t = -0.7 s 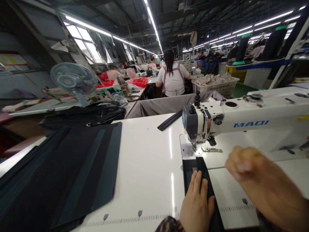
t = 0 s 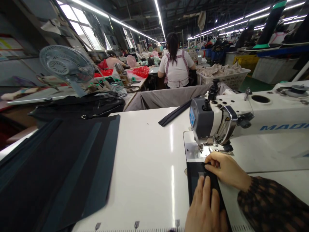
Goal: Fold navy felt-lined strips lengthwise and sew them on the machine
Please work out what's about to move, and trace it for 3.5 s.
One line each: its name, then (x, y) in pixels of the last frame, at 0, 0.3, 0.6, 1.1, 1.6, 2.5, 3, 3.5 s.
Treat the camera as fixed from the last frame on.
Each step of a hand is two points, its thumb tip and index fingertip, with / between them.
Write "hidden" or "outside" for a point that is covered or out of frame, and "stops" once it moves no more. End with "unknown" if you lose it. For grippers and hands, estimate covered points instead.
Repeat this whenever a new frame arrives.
navy fabric strip: (209, 206) (209, 208) (211, 213) (217, 228) (221, 225) (224, 226) (223, 223) (220, 199)
gray felt strip: (201, 175) (201, 175) (201, 178) (203, 184) hidden hidden hidden hidden
left hand: (224, 212)/(217, 189) (223, 210)/(217, 189) (220, 210)/(215, 191) (200, 198)/(194, 184) (201, 188)/(201, 182) (203, 187)/(204, 170) (204, 182)/(204, 169) unknown
right hand: (207, 165)/(208, 164) (215, 176)/(206, 168) (217, 191)/(207, 175) (216, 193)/(207, 175) (216, 192)/(206, 174) (217, 191)/(206, 173) (221, 188)/(206, 171) (216, 170)/(202, 157)

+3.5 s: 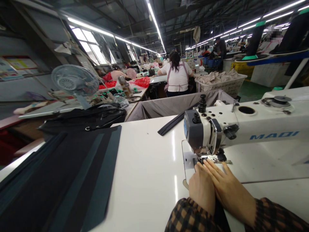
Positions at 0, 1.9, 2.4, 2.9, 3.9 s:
navy fabric strip: (220, 213) outside outside outside (220, 211)
right hand: (215, 181)/(200, 167) outside unknown

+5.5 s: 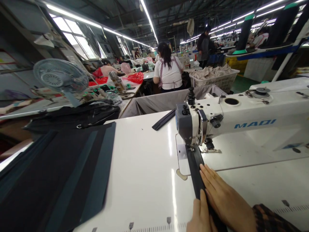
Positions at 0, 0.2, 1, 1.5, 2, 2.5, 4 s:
navy fabric strip: (198, 177) (197, 173) (196, 169) (195, 161) (196, 161) (197, 162) (194, 155)
left hand: (204, 218)/(204, 192) (210, 217)/(211, 220) (186, 176)/(198, 162) (189, 176)/(198, 163) (199, 185)/(201, 169) (199, 199)/(205, 186) (194, 169)/(197, 167)
right hand: (209, 190)/(200, 174) (211, 192)/(200, 175) (206, 180)/(196, 165) (205, 178)/(196, 167) (216, 200)/(202, 183) (214, 195)/(207, 193) (202, 168)/(198, 168)

